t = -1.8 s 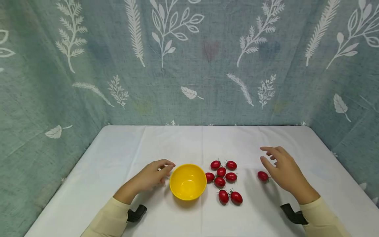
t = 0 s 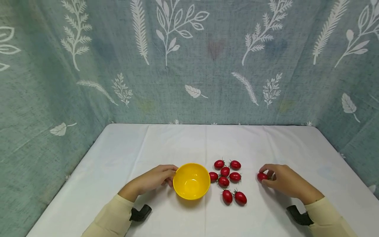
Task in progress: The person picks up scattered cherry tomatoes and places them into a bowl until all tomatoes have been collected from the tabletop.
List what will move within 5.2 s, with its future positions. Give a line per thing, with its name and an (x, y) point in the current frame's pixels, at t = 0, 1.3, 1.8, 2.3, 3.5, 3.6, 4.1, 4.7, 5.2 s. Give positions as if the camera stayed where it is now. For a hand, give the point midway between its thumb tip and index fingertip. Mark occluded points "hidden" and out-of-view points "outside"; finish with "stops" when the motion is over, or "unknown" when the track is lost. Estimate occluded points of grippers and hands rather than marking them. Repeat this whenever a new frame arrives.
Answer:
red cherry tomato: (262, 177) (249, 175) (243, 179) (234, 179) (202, 178) (201, 178) (199, 178) (195, 180) (193, 182)
right hand: (253, 178) (239, 177) (233, 180) (224, 181) (194, 180) (193, 180) (191, 180) (188, 181) (185, 183)

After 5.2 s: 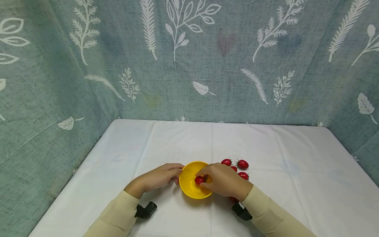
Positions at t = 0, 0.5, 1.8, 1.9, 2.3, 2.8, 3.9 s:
right hand: (192, 181) (191, 183) (214, 171) (215, 172) (221, 176) (222, 180) (221, 183)

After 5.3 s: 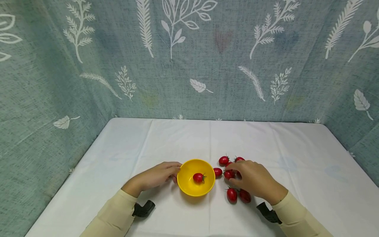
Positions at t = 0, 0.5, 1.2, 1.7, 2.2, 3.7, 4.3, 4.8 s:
red cherry tomato: (229, 174) (228, 173) (223, 174) (216, 175) (206, 174) (199, 177) stops
right hand: (220, 176) (219, 174) (214, 175) (207, 177) (198, 177) (192, 178) (195, 175) (206, 172)

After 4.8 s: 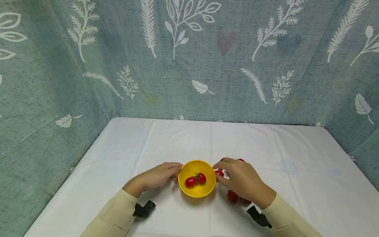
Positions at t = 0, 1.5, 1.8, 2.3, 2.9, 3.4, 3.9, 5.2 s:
red cherry tomato: (219, 174) (221, 176) (221, 177) (222, 176) (223, 173) (222, 172) (221, 171) (204, 179)
right hand: (207, 173) (211, 178) (211, 180) (213, 178) (214, 175) (213, 174) (212, 173) (196, 183)

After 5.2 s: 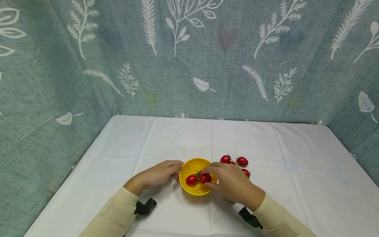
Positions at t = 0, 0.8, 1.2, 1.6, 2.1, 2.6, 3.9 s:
right hand: (197, 181) (195, 179) (194, 180) (193, 181) (194, 181) (199, 176) (217, 166)

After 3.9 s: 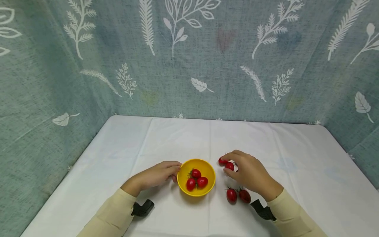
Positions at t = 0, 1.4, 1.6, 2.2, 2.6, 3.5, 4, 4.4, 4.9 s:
red cherry tomato: (240, 162) (240, 162) (240, 162) (240, 161) (240, 161) (241, 160) (240, 157) (239, 156) (237, 154)
right hand: (215, 166) (230, 159) (231, 160) (230, 162) (230, 163) (231, 162) (229, 158) (229, 156) (227, 155)

